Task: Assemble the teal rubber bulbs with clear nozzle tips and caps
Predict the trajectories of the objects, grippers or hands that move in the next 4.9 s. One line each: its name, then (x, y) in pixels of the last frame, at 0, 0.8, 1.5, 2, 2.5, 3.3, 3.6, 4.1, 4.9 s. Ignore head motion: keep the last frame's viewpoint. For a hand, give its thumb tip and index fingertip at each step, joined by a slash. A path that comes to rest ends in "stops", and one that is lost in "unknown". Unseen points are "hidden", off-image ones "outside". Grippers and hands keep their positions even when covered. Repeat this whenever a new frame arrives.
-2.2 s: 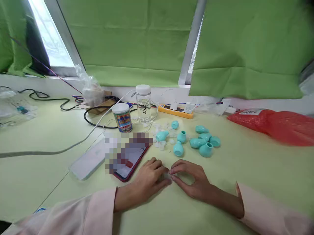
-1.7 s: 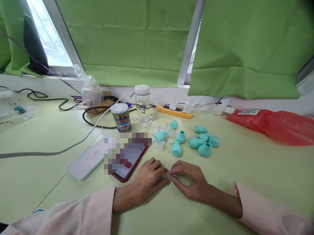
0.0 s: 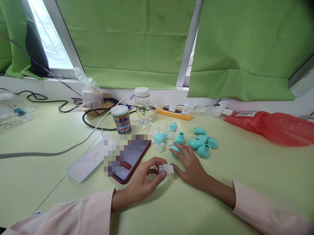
teal rubber bulb: (176, 151) (178, 154) (184, 169) (183, 173) (181, 174) (179, 176) (179, 178) (183, 178) (184, 179)
clear plastic connector: (166, 169) (166, 170) (166, 166) (167, 169) (167, 172) (171, 178) (172, 180) (171, 179) (169, 180)
left hand: (166, 172)/(168, 166) (162, 165)/(169, 168) (166, 171)/(169, 162) (169, 172)/(171, 170) (170, 174)/(172, 173) (167, 183)/(175, 181) (166, 186)/(180, 177) (166, 187)/(175, 179) (168, 185)/(169, 180)
right hand: (173, 163)/(169, 151) (178, 162)/(175, 159) (185, 179)/(180, 166) (181, 181)/(176, 168) (179, 176)/(174, 172) (174, 184)/(173, 177) (174, 189)/(172, 179) (179, 193)/(171, 173) (180, 186)/(176, 182)

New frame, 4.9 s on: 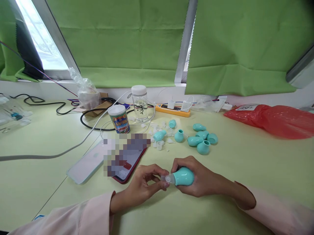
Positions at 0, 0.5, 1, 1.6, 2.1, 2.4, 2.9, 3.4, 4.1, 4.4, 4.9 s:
teal rubber bulb: (184, 177) (180, 176) (165, 181) (152, 181) (152, 175) (152, 176) (150, 173) (151, 178) (192, 125) (191, 131) (188, 132)
clear plastic connector: (168, 179) (166, 175) (159, 171) (160, 169) (162, 170) (162, 169) (159, 165) (161, 170) (198, 118) (195, 123) (191, 124)
translucent nozzle tip: (170, 140) (170, 140) (170, 140) (168, 141) (169, 166) (168, 165) (163, 162) (166, 166) (202, 113) (197, 118) (193, 120)
left hand: (168, 184)/(168, 179) (167, 181)/(166, 175) (164, 176)/(161, 171) (165, 174)/(160, 169) (166, 174)/(167, 172) (167, 174)/(169, 171) (163, 170)/(166, 168) (165, 172)/(168, 174) (163, 179)/(167, 169) (160, 180)/(168, 174) (159, 181)/(169, 175)
right hand: (180, 184)/(175, 180) (172, 182)/(171, 173) (174, 167)/(168, 151) (171, 144)/(169, 142) (172, 172)/(168, 170) (170, 168)/(164, 166) (164, 165)/(163, 166) (164, 170)/(164, 173) (203, 110)/(203, 113) (194, 119)/(195, 117) (164, 149)/(160, 141)

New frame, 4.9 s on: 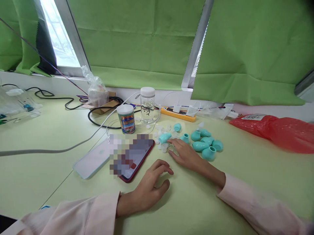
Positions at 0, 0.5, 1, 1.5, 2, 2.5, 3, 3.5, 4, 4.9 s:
teal rubber bulb: (184, 138) (184, 138) (184, 138) (184, 138) (184, 138) (184, 138) (184, 138) (184, 138) (184, 138) (179, 160)
clear plastic connector: (164, 147) (164, 147) (165, 149) (168, 153) (167, 166) (165, 167) (164, 166) (165, 166) (167, 169) (166, 170)
left hand: (165, 183)/(175, 178) (165, 182)/(174, 177) (164, 181)/(173, 176) (165, 168)/(165, 160) (166, 166)/(164, 160) (168, 171)/(165, 161) (168, 169)/(166, 163) (168, 167)/(166, 162) (169, 168)/(167, 165) (171, 175)/(172, 164)
right hand: (170, 151)/(166, 143) (175, 151)/(170, 151) (170, 153)/(162, 149) (172, 156)/(168, 156) (177, 163)/(173, 163) (172, 167)/(171, 167) (171, 166)/(167, 165) (170, 173)/(170, 153) (172, 176)/(170, 163) (180, 167)/(176, 156)

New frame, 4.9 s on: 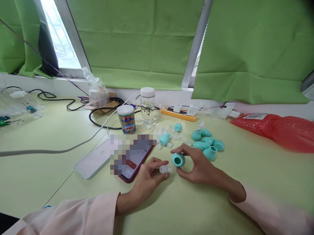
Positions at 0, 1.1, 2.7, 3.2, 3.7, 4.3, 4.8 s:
teal rubber bulb: (179, 160) (184, 161) (180, 170) (180, 176) (167, 182) (161, 179) (157, 174)
clear plastic connector: (165, 170) (163, 164) (167, 170) (168, 176) (165, 169) (168, 165) (169, 168)
translucent nozzle tip: hidden hidden hidden hidden hidden (171, 143) (178, 164)
left hand: (171, 174)/(172, 164) (167, 166)/(166, 159) (172, 174)/(170, 169) (173, 183)/(172, 175) (167, 172)/(172, 164) (170, 171)/(170, 163) (170, 174)/(168, 166)
right hand: (180, 167)/(176, 156) (181, 167)/(179, 161) (178, 173)/(177, 172) (176, 191)/(169, 184) (187, 144)/(187, 138) (172, 152)/(168, 147) (178, 173)/(173, 164)

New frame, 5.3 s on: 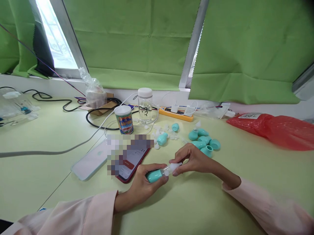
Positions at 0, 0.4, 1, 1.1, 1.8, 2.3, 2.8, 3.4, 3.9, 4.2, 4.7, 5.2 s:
teal rubber bulb: (155, 176) (155, 179) (171, 146) (176, 131) (183, 133) stops
teal rubber bulb: (162, 138) (162, 138) (162, 138) (162, 138) (162, 138) (161, 138) (165, 142) (172, 148) stops
clear plastic connector: (166, 171) (167, 175) (182, 138) (185, 125) stops
translucent nozzle tip: (175, 167) (174, 171) (189, 131) (192, 119) (189, 120) (186, 121) stops
small clear cap: hidden hidden hidden hidden hidden hidden hidden (165, 137) (164, 140) (164, 139) (163, 164) (164, 170)
left hand: (167, 177)/(168, 169) (167, 181)/(169, 171) (166, 178)/(162, 151) (164, 174)/(163, 154) (164, 178)/(171, 172) (162, 178)/(170, 174) (162, 179)/(169, 175) (163, 179)/(170, 175) (162, 179)/(170, 175) (163, 176)/(169, 174) (165, 163)/(170, 166) (169, 172)/(167, 169)
right hand: (174, 177)/(170, 169) (176, 184)/(172, 176) (183, 137)/(183, 136) (186, 125)/(190, 126) (183, 122)/(188, 119) (168, 144)/(158, 142) (161, 148)/(162, 147) (169, 138)/(165, 139) (168, 142)/(166, 142) (166, 138)/(164, 139) (164, 164)/(160, 164) (176, 145)/(169, 147)

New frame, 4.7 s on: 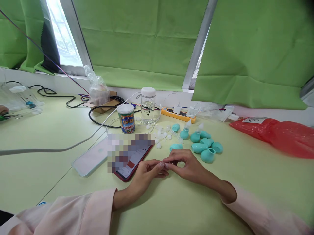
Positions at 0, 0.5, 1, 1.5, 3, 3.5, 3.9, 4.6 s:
clear plastic connector: (181, 158) (181, 158) (180, 157) (167, 162) (163, 162) (163, 162) (163, 164) (165, 166)
small clear cap: (163, 164) (164, 171) (164, 175) (163, 169) hidden hidden hidden hidden
left hand: (166, 164)/(170, 167) (169, 172)/(167, 170) (170, 174)/(167, 173) (166, 171)/(169, 174) (165, 163)/(168, 158) (164, 163)/(168, 160) (164, 165)/(168, 161) (166, 166)/(171, 166)
right hand: (164, 164)/(160, 164) (178, 146)/(170, 147) (180, 160)/(183, 159) (168, 164)/(163, 160) (167, 163)/(163, 163) (168, 166)/(161, 163) (168, 169)/(164, 167) (170, 168)/(167, 171)

